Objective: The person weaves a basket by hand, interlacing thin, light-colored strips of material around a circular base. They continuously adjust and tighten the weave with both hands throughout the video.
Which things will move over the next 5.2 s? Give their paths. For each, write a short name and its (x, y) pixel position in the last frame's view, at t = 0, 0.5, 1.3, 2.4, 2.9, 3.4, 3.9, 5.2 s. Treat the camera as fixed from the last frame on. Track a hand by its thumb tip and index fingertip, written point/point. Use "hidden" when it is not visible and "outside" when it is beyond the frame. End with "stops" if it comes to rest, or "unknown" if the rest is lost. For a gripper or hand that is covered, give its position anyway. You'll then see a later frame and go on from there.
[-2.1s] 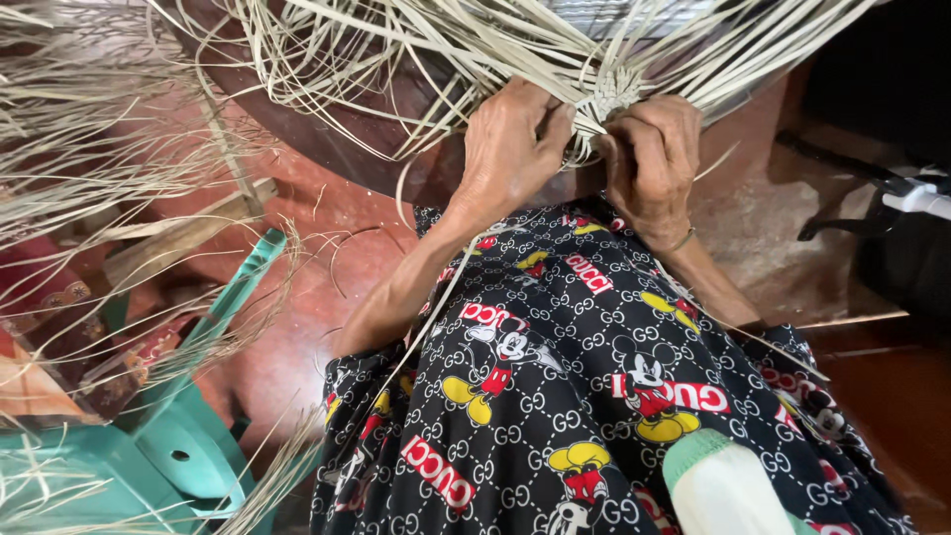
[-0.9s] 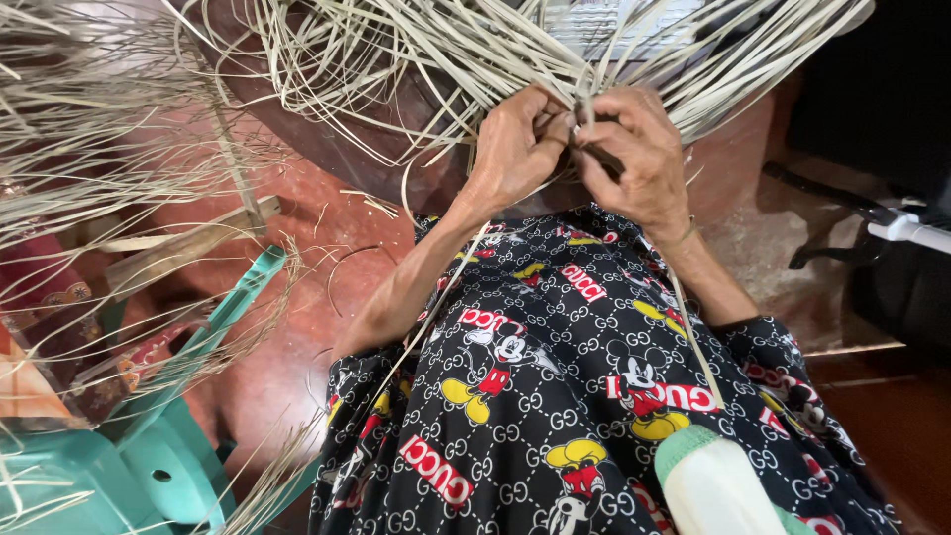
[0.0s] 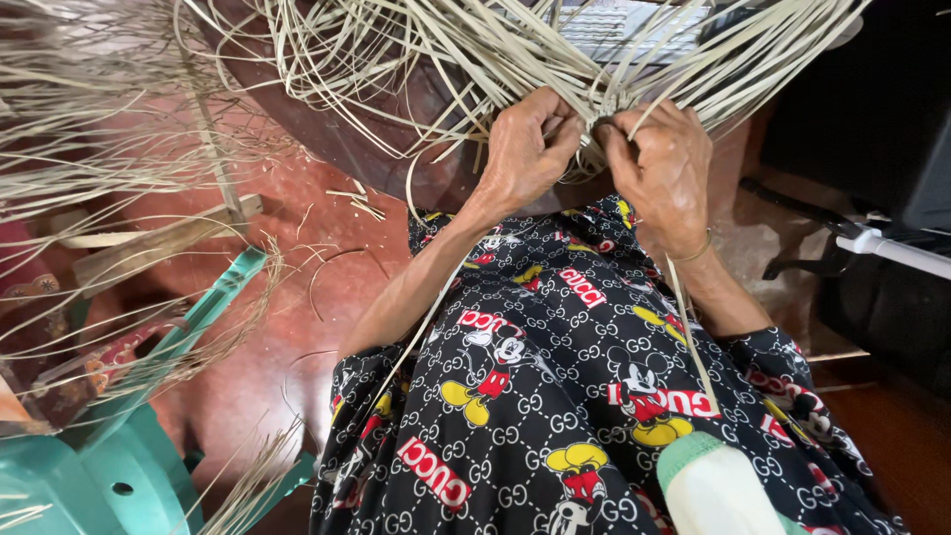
left hand: (570, 122)/(562, 135) (572, 127)/(565, 137) (575, 113)/(569, 125) (579, 104)/(570, 113) (598, 108)/(586, 110) (574, 99)/(580, 94) (586, 109)/(578, 117) (589, 104)/(604, 80)
right hand: (606, 128)/(614, 140) (599, 131)/(613, 127) (607, 119)/(623, 126) (609, 126)/(609, 133) (590, 101)/(588, 108) (591, 95)/(595, 78) (615, 128)/(606, 125) (610, 141)/(601, 136)

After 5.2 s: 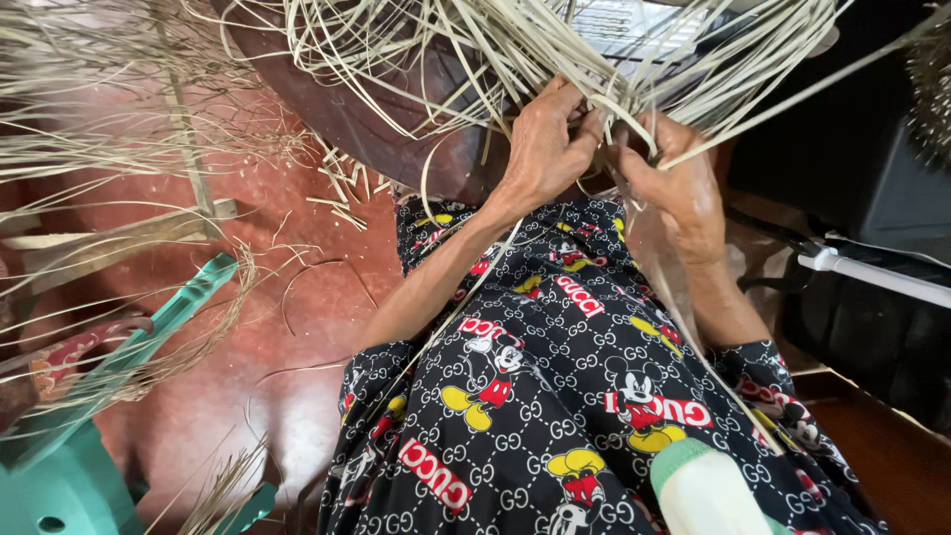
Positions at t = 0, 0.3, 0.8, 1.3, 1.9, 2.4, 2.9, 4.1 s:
left hand: (595, 114)/(610, 92) (603, 126)/(606, 113) (596, 125)/(593, 104) (576, 143)/(582, 135) (584, 136)/(591, 139) (594, 128)/(602, 135) stops
right hand: (617, 149)/(608, 145) (636, 132)/(621, 108) (623, 117)/(637, 95) (617, 134)/(618, 128) (627, 186)/(627, 193) (615, 158)/(631, 173) (619, 151)/(621, 164) (628, 153)/(623, 152)

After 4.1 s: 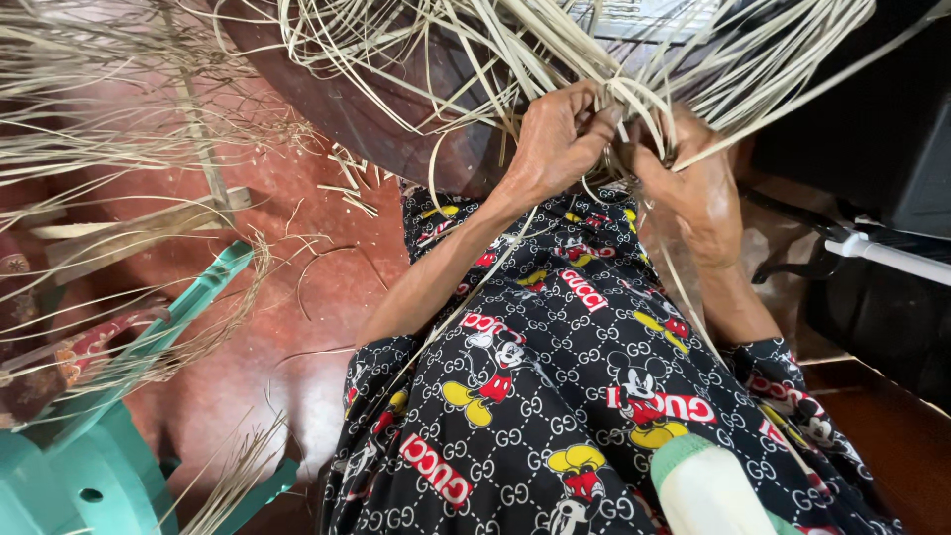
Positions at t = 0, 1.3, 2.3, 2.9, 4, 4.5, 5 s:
left hand: (606, 118)/(607, 126) (592, 126)/(602, 122) (628, 112)/(608, 130) (607, 120)/(601, 126) (602, 126)/(591, 136) (592, 124)/(591, 128) (601, 115)/(592, 122)
right hand: (634, 146)/(629, 144) (641, 140)/(639, 119) (801, 64)/(775, 60) (632, 109)/(632, 107) (628, 116)/(619, 106) (657, 139)/(653, 127) (651, 111)/(640, 85)

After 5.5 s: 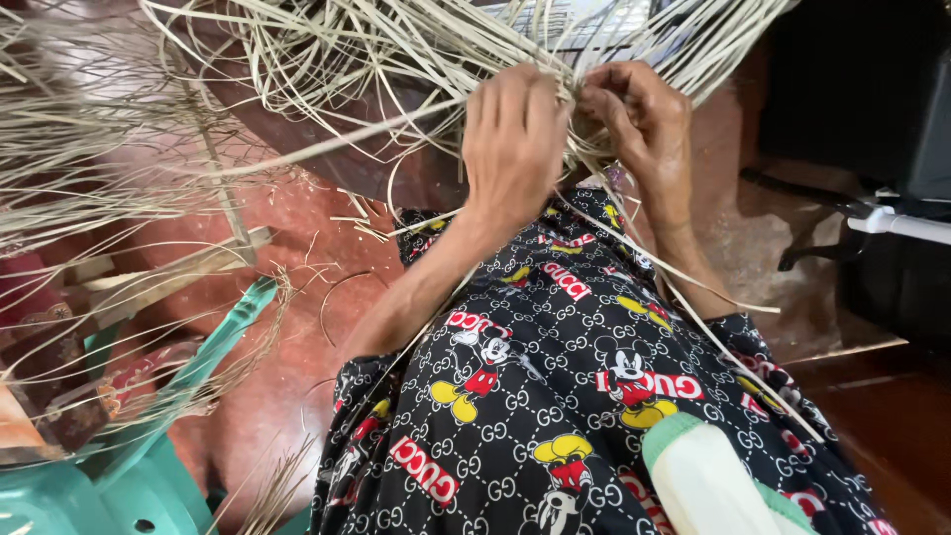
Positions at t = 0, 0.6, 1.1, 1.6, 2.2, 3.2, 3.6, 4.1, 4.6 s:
left hand: (569, 106)/(550, 93) (522, 112)/(529, 117) (531, 105)/(535, 97) (524, 117)/(537, 116) (519, 123)/(534, 123) (536, 114)/(543, 122) (535, 114)/(542, 123) (539, 128)/(545, 129) (543, 127)/(555, 121)
right hand: (595, 88)/(588, 83) (601, 87)/(591, 86) (601, 85)/(587, 89) (596, 84)/(584, 83) (550, 79)/(551, 83) (556, 144)/(563, 147) (560, 143)/(574, 135) (575, 113)/(589, 122) (540, 62)/(551, 65)

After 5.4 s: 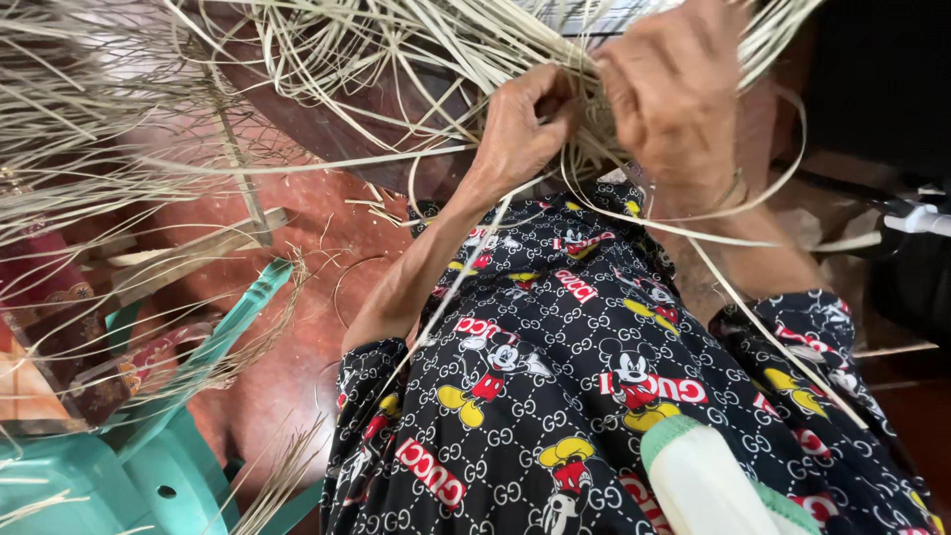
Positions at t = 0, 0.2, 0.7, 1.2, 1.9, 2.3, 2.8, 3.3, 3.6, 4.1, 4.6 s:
left hand: (561, 113)/(567, 117) (564, 98)/(561, 109) (558, 106)/(554, 119) (558, 101)/(552, 118) (564, 118)/(565, 126) (572, 117)/(570, 119) (569, 111)/(558, 125) (568, 99)/(563, 116) (571, 104)/(560, 120) (577, 112)/(577, 123) (580, 113)/(595, 94)
right hand: (591, 59)/(610, 45) (584, 85)/(597, 78) (591, 72)/(589, 71) (576, 131)/(600, 118) (601, 81)/(598, 77) (600, 32)/(593, 40) (596, 99)/(611, 102) (588, 138)/(603, 127) (581, 146)/(613, 136) (582, 64)/(602, 71) unknown

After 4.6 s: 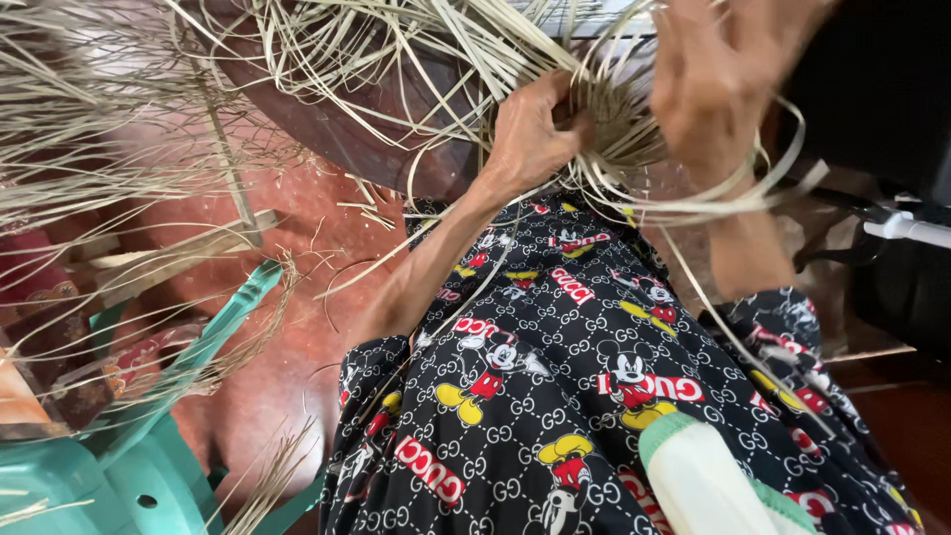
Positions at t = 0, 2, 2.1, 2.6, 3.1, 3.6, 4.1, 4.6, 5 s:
partly woven basket with long pale strips: (600, 104) (599, 104) (601, 105) (607, 109) (620, 112) (585, 115) (579, 112) (585, 112) (592, 114)
left hand: (577, 117)/(592, 98) (584, 120)/(579, 114) (588, 118)/(582, 121) (589, 109)/(574, 125) (626, 160)/(614, 156) (540, 121)/(548, 134) (544, 116)/(551, 130) (542, 130)/(557, 135) (557, 133)/(564, 141)

